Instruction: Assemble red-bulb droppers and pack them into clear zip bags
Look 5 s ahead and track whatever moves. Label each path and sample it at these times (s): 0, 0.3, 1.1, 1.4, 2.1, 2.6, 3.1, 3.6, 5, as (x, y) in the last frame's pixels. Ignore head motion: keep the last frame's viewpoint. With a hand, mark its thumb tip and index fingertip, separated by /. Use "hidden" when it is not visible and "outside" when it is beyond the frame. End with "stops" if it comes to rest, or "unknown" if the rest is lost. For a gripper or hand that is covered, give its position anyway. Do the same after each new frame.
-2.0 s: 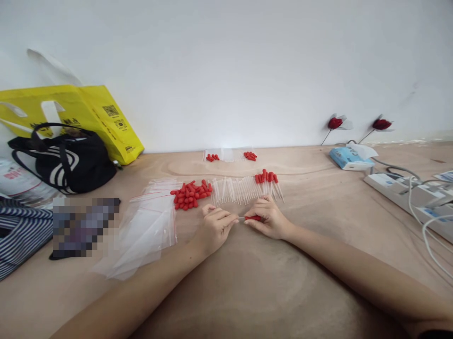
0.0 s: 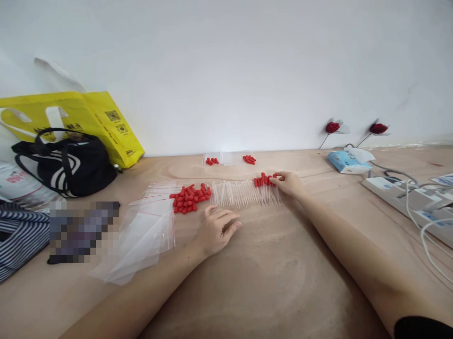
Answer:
red-bulb glass dropper: (276, 186) (276, 188) (294, 192) (294, 192) (284, 190) (280, 189) (286, 191) hidden (285, 192)
left hand: (239, 223)/(240, 220) (239, 223)/(241, 221) (231, 215)/(231, 207) (229, 214)/(228, 208) (229, 214)/(229, 211) (229, 215)/(230, 212) (229, 216)/(230, 212) (229, 215)/(229, 212) (212, 189)/(206, 193)
right hand: (271, 179)/(274, 176) (260, 188)/(268, 180) (258, 192)/(260, 195) (257, 193)/(260, 196) unknown

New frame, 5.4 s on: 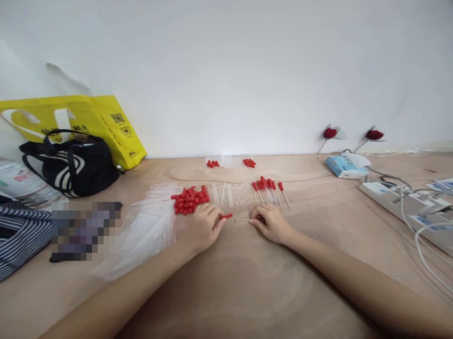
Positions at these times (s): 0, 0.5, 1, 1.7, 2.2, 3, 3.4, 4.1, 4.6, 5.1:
red rubber bulb: (227, 217) (226, 225) (226, 222) (227, 224) (227, 229) (229, 228) (229, 228) (263, 181) (262, 181) hidden
clear glass dropper tube: (246, 220) (245, 221) (242, 221) (240, 226) (239, 229) (240, 228) (241, 228) (264, 195) (264, 195) hidden
left hand: (223, 217)/(222, 219) (230, 225)/(232, 226) (229, 224)/(231, 223) (228, 223)/(232, 225) (230, 227)/(233, 232) (230, 229)/(235, 229) (228, 228)/(234, 228) (226, 225)/(229, 220) (226, 225)/(228, 222) (213, 209)/(211, 206)
right hand: (251, 221)/(254, 221) (248, 220)/(248, 222) (245, 223)/(245, 224) (244, 231)/(240, 230) (245, 230)/(242, 233) (242, 229)/(239, 228) (245, 228)/(243, 228) (261, 191)/(263, 197) (261, 192)/(265, 197) (258, 193)/(259, 194)

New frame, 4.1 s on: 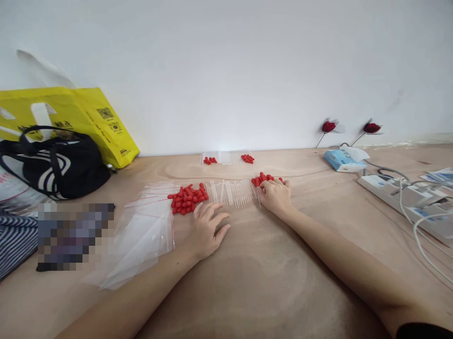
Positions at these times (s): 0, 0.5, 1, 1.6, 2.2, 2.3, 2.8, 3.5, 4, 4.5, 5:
red rubber bulb: hidden hidden (203, 199) (211, 209) (218, 225) (219, 226) (228, 223) (227, 229) (230, 233) (229, 232) (228, 227)
clear glass dropper tube: hidden hidden (252, 192) (249, 203) (248, 223) (247, 224) (245, 219) (241, 230) (242, 233) (240, 231) (240, 227)
left hand: (226, 224)/(230, 218) (227, 224)/(229, 220) (212, 208)/(210, 205) (215, 210)/(216, 209) (220, 231)/(223, 221) (222, 228)/(225, 223) (227, 226)/(234, 218) (230, 228)/(232, 231) (231, 231)/(234, 235) (232, 232)/(233, 235) (229, 227)/(232, 225)
right hand: (261, 188)/(263, 193) (261, 189)/(265, 194) (257, 190)/(259, 191) (258, 207)/(260, 207) (251, 227)/(254, 220) (251, 225)/(254, 222) (251, 221)/(245, 217) (246, 233)/(241, 233) (248, 232)/(245, 233) (242, 232)/(241, 233) (241, 228)/(240, 227)

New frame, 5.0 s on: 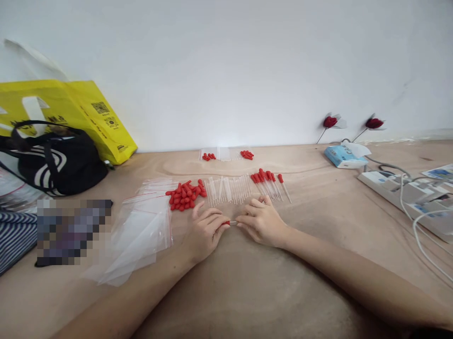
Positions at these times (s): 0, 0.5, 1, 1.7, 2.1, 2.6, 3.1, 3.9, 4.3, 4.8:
red rubber bulb: (226, 223) (261, 174) (258, 176) hidden hidden hidden hidden hidden hidden hidden
clear glass dropper tube: (238, 223) (264, 187) (259, 191) hidden hidden hidden hidden hidden hidden hidden
red rubber bulb: hidden hidden hidden (192, 192) (196, 190) (223, 220) (227, 223) (226, 219) (225, 223) (227, 226)
clear glass dropper tube: hidden hidden hidden (250, 189) (252, 189) (246, 218) (245, 222) (240, 221) (238, 225) (238, 226)
left hand: (227, 224)/(230, 221) (223, 222)/(225, 210) (223, 222)/(224, 216) (199, 192)/(196, 190) (199, 188)/(198, 189) (220, 224)/(225, 220) (228, 225)/(231, 219) (226, 220)/(229, 220) (227, 222)/(229, 226) (231, 226)/(230, 230)
right hand: (239, 224)/(238, 224) (264, 183)/(264, 181) (261, 182)/(263, 181) (256, 185)/(255, 187) (256, 184)/(256, 187) (258, 220)/(260, 220) (246, 221)/(245, 222) (244, 224)/(241, 224) (243, 228)/(238, 228) (240, 228)/(237, 229)

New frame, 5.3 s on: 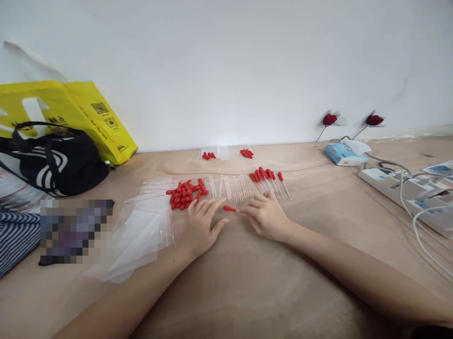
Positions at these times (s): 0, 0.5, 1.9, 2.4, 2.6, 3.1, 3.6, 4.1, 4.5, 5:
red rubber bulb: (229, 209) (249, 177) stops
clear glass dropper tube: (243, 213) (254, 190) (256, 190) (256, 190) (256, 190) (256, 190) (256, 190) (256, 190) (256, 190) hidden
red rubber bulb: hidden hidden (222, 217) (222, 223) (226, 221) (226, 221) (224, 221) (226, 224) (227, 226) (257, 174)
clear glass dropper tube: hidden hidden (242, 210) (244, 220) (244, 220) (240, 220) (238, 221) (238, 224) (239, 225) (260, 187)
left hand: (226, 219)/(226, 206) (224, 222)/(226, 216) (219, 217)/(224, 216) (225, 228)/(227, 214) (227, 224)/(231, 217) (228, 222)/(234, 218) (227, 221)/(230, 223) (230, 225)/(233, 228) (230, 226)/(235, 229) (222, 219)/(216, 208)
right hand: (246, 212)/(242, 211) (255, 183)/(254, 184) (250, 213)/(253, 213) (251, 224)/(246, 215) (248, 222)/(244, 220) (247, 220)/(243, 220) (245, 225)/(239, 223) (244, 224)/(239, 226) (242, 226)/(237, 227) (261, 181)/(260, 181)

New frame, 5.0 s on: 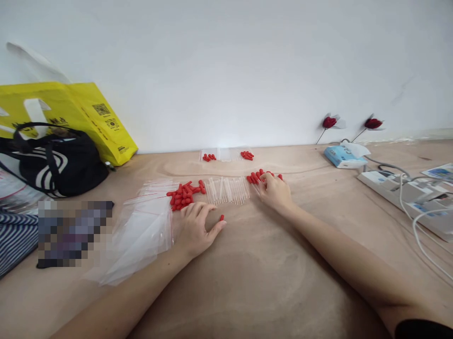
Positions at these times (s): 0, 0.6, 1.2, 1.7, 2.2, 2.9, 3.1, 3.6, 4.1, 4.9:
red rubber bulb: (258, 176) (248, 179) (247, 180) (247, 180) (247, 180) (247, 180) (247, 180) (247, 180) (247, 180) hidden
clear glass dropper tube: (261, 188) (253, 191) (254, 192) (256, 192) (256, 192) (256, 192) (256, 192) (256, 192) (256, 192) hidden
red rubber bulb: (222, 218) (226, 222) (223, 226) (223, 224) (224, 222) (226, 220) (226, 223) (229, 228) (226, 221) (247, 181)
clear glass dropper tube: hidden hidden (246, 191) (251, 219) (248, 222) (241, 220) (240, 224) (241, 228) (241, 221) (255, 193)
left hand: (223, 221)/(217, 210) (225, 227)/(222, 226) (226, 228)/(226, 224) (226, 225)/(227, 224) (224, 223)/(228, 222) (228, 223)/(232, 221) (228, 223)/(231, 224) (232, 229)/(234, 232) (227, 222)/(229, 215) (224, 223)/(226, 218)
right hand: (262, 183)/(261, 183) (254, 184)/(254, 186) (251, 188)/(250, 189) (262, 217)/(264, 219) (251, 221)/(249, 222) (245, 223)/(242, 225) (244, 226)/(241, 226) (243, 228)/(239, 230) (248, 219)/(246, 220) (255, 185)/(258, 188)

